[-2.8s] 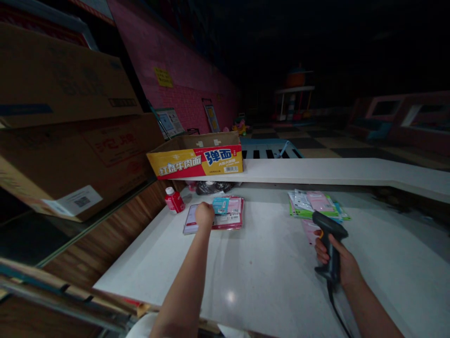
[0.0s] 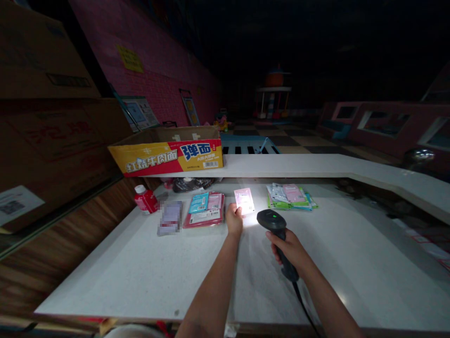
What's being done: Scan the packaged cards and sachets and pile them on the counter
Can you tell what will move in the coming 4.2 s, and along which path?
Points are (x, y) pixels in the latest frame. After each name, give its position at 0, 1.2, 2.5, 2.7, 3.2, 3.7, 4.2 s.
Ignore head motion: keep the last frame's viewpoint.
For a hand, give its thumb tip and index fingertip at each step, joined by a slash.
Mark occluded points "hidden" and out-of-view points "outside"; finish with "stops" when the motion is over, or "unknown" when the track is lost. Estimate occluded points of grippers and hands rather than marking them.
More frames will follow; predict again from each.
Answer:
black handheld barcode scanner: (279, 240) (303, 232) (307, 228) stops
pink sachet: (244, 200) (239, 195) (196, 214) stops
silver sachet: hidden hidden (276, 191) (277, 189) (275, 191) (249, 208) (253, 205)
left hand: (241, 208)/(240, 208) (234, 204)/(233, 206) (267, 197)/(268, 196) (277, 195)/(270, 192) (275, 191)/(270, 195) (241, 207)/(239, 212) (254, 211)/(248, 211)
right hand: (265, 232)/(272, 241) (301, 223)/(292, 225) (306, 217)/(298, 220) (307, 216)/(298, 219) (306, 216)/(298, 219) (304, 219)/(297, 222) (304, 220)/(297, 223)

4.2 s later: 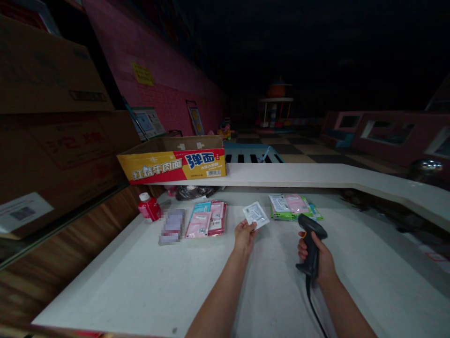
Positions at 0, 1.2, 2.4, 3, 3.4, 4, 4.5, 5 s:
black handheld barcode scanner: (312, 243) (312, 243) (285, 252) (283, 250) (307, 246) stops
silver sachet: (256, 215) (253, 213) (249, 211) (249, 212) (250, 214) (240, 209) (214, 217) (211, 220)
left hand: (258, 222)/(251, 221) (248, 216)/(245, 220) (244, 217)/(241, 221) (244, 217)/(241, 221) (244, 217)/(241, 221) (228, 201)/(228, 202) (208, 207)/(210, 207) (229, 201)/(230, 200)
right hand: (309, 232)/(302, 235) (309, 231)/(302, 234) (270, 244)/(277, 256) (270, 241)/(277, 251) (305, 233)/(296, 237) stops

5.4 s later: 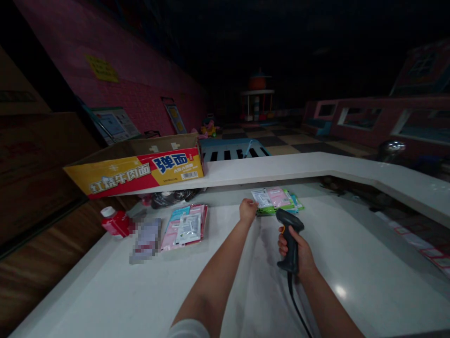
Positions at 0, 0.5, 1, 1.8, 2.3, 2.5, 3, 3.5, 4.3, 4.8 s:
black handheld barcode scanner: (291, 238) (290, 238) (290, 241) (277, 265) (275, 265) (276, 264) (283, 241) (288, 242) stops
silver sachet: (262, 198) (255, 198) (238, 217) (239, 223) (239, 224) (240, 224) (239, 223) (239, 221) (182, 216) (180, 216)
left hand: (258, 204)/(253, 202) (260, 200)/(252, 205) (231, 220)/(231, 222) (229, 220)/(231, 223) (229, 220)/(231, 225) (229, 220)/(231, 223) (229, 220)/(230, 224) (225, 221)/(227, 225) (172, 224)/(171, 224) (173, 219)/(169, 217)
right hand: (288, 226)/(281, 231) (287, 226)/(281, 230) (284, 229)/(280, 233) (260, 269)/(268, 268) (260, 268)/(268, 267) (260, 265)/(269, 266) (277, 233)/(273, 236) (284, 233)/(277, 237) stops

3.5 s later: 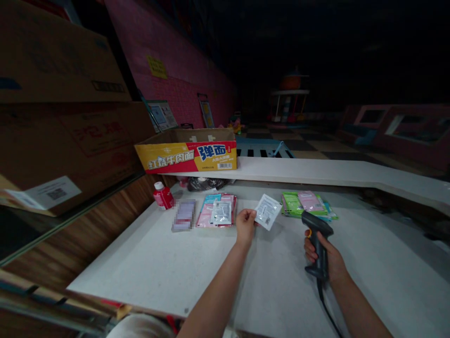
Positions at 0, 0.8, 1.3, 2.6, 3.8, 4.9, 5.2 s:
black handheld barcode scanner: (319, 242) (318, 243) (319, 242) (325, 237) (297, 246) (317, 244) (316, 244)
silver sachet: (267, 212) (213, 199) stops
green sachet: (292, 202) (292, 202) (292, 202) (270, 199) (256, 203) (260, 207) (230, 193)
left hand: (256, 209)/(255, 214) (205, 203)/(203, 204) (207, 199)/(204, 197) (268, 203)/(262, 203) (252, 211)/(252, 210) (254, 210)/(255, 211) (223, 194)/(224, 197)
right hand: (316, 233)/(307, 235) (314, 234)/(306, 236) (316, 232)/(308, 234) (322, 224)/(315, 228) (282, 237)/(289, 243) (312, 232)/(305, 235) (311, 231)/(305, 235)

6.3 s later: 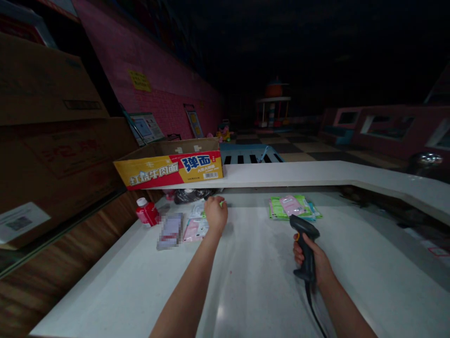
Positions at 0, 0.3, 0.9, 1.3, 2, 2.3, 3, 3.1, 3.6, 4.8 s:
black handheld barcode scanner: (306, 245) (317, 242) (320, 242) (318, 241) (297, 247) (284, 249) (282, 250) (286, 248) (307, 245) (307, 244)
pink sachet: (291, 206) (291, 206) (292, 203) (286, 203) (244, 209) (245, 210) (243, 210) (244, 211) (246, 215) (232, 215)
left hand: (224, 203)/(224, 201) (269, 214)/(272, 213) (292, 210)/(288, 212) (286, 205)/(282, 208) (245, 216)/(237, 217) (244, 217)/(240, 214) (244, 216)/(240, 215) (244, 216)/(240, 215) (244, 215)/(240, 215) (248, 228)/(244, 220)
right hand: (301, 234)/(296, 238) (313, 230)/(309, 235) (318, 228)/(312, 232) (315, 228)/(310, 233) (288, 237)/(287, 243) (270, 243)/(273, 244) (268, 242)/(275, 247) (272, 239)/(277, 244) (302, 234)/(296, 238) (303, 233)/(297, 237)

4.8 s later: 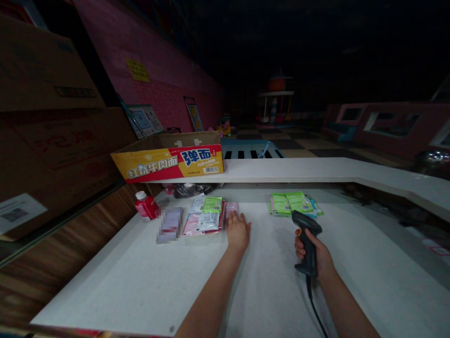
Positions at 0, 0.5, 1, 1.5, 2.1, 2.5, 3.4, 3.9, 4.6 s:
black handheld barcode scanner: (307, 240) (313, 238) (312, 236) (310, 241) (293, 252) (295, 252) (305, 243) stops
green sachet: (281, 203) (281, 203) (276, 200) (249, 207) (248, 208) (249, 208) (248, 210) (239, 210) (235, 210)
left hand: (248, 223)/(244, 215) (273, 206)/(274, 206) (272, 199)/(268, 200) (249, 214)/(245, 212) (248, 214)/(245, 213) (249, 214)/(246, 212) (248, 214)/(243, 212) (234, 210)/(233, 214) (249, 226)/(252, 215)
right hand: (303, 229)/(298, 233) (311, 225)/(305, 230) (311, 225)/(304, 229) (306, 228)/(301, 233) (278, 243)/(283, 250) (279, 245)/(286, 255) (299, 228)/(295, 233) stops

